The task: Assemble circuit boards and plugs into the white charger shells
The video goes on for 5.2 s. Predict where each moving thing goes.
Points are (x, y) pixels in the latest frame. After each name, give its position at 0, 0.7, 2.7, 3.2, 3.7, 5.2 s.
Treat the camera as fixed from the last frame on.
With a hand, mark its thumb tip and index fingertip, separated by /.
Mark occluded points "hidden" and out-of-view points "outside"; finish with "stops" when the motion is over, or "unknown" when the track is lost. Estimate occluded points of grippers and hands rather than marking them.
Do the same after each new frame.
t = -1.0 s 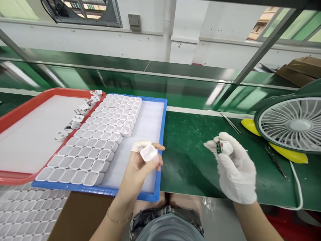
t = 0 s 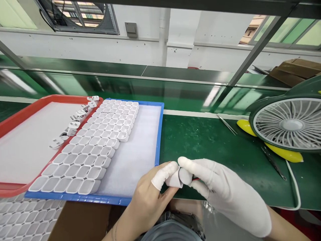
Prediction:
white charger shell: (174, 179) (172, 175) (174, 177) (173, 175) (176, 175) (183, 182)
circuit board with wired plug: (186, 176) (187, 174) hidden hidden (193, 181) (209, 190)
left hand: (175, 183)/(176, 167) (172, 180)/(172, 164) (175, 179)/(176, 166) (176, 180)/(175, 163) (179, 178)/(175, 167) (184, 188)/(185, 174)
right hand: (191, 193)/(182, 161) (194, 184)/(179, 161) unknown

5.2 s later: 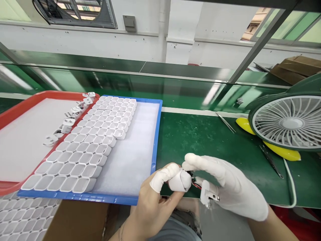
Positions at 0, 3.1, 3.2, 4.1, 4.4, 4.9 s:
white charger shell: (179, 181) hidden hidden (32, 156) stops
circuit board with wired plug: (205, 191) hidden hidden (24, 158) stops
white charger shell: (119, 134) (119, 134) (119, 134) hidden hidden (152, 167)
circuit board with wired plug: hidden (192, 98) (192, 98) (180, 94) (186, 129) (188, 136)
left hand: (180, 187)/(181, 174) (18, 170)/(12, 164) (35, 163)/(27, 155) (107, 145)/(113, 146) (114, 141)/(116, 143) (148, 175)/(153, 167)

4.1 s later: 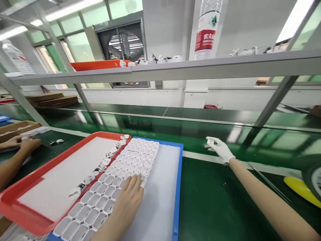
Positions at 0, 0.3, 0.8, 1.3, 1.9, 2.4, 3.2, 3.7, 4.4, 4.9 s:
white charger shell: hidden hidden (181, 237) outside (191, 232) outside outside outside outside (197, 232)
circuit board with wired plug: (207, 145) (220, 191) (224, 202) (235, 226) outside outside outside outside (204, 237) (191, 233)
left hand: (136, 190)/(140, 190) (143, 186)/(144, 188) outside/(184, 240) outside/(196, 231) outside/(196, 211) outside/(208, 239) outside outside (210, 237)/(205, 239) (195, 215)/(199, 229)
right hand: (203, 147)/(203, 142) (223, 193)/(220, 187) (216, 202)/(213, 189) (229, 215)/(220, 201) (242, 240)/(236, 220) outside/(237, 227) outside/(217, 240) outside outside/(209, 225) outside/(204, 214)

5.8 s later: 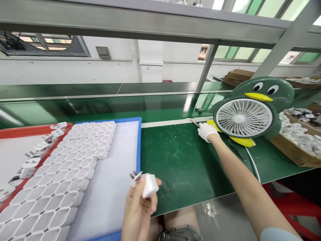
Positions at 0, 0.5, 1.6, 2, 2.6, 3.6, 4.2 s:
white charger shell: (149, 185) (138, 172) (137, 185) (137, 185) (139, 186) (137, 180) (53, 219)
circuit board with wired plug: (136, 179) (125, 169) (126, 187) (125, 189) (126, 191) (126, 182) (28, 225)
black tweezers: (238, 151) (230, 141) (161, 202) (164, 200) (166, 192) (176, 213) hidden
left hand: (145, 174)/(150, 180) (132, 165)/(133, 169) (133, 176)/(147, 177) (135, 178)/(145, 178) (148, 183)/(141, 182) (134, 169)/(140, 172) (43, 211)/(70, 198)
right hand: (193, 125)/(197, 123) (225, 139)/(228, 142) (148, 187)/(155, 198) (150, 186)/(157, 198) (152, 196)/(160, 187) (151, 198)/(162, 189) unknown

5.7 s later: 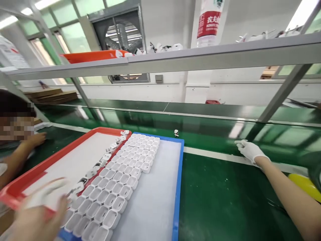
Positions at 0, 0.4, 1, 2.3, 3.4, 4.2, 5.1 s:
white charger shell: (145, 167) (151, 183) outside outside outside outside outside
circuit board with wired plug: (241, 144) (246, 168) hidden hidden hidden hidden hidden
left hand: (97, 187)/(99, 177) (145, 172)/(147, 174) outside outside outside outside outside

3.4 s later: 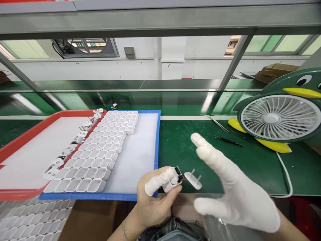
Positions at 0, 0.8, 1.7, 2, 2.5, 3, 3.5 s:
white charger shell: (172, 182) (176, 187) (174, 179) (175, 178) (171, 169) (162, 157) (163, 155)
circuit board with wired plug: (188, 178) (191, 199) (185, 194) (186, 195) (184, 171) (160, 142) (160, 143)
left hand: (175, 187)/(171, 175) (188, 197)/(180, 183) (179, 187)/(182, 172) (178, 189)/(178, 167) (170, 178)/(172, 158) (161, 151)/(168, 160) (162, 148)/(164, 151)
right hand: (193, 192)/(192, 153) (188, 183)/(186, 188) (190, 193)/(186, 195) (192, 188)/(187, 194) (188, 173)/(184, 163) (183, 170)/(179, 151) (179, 174)/(176, 155)

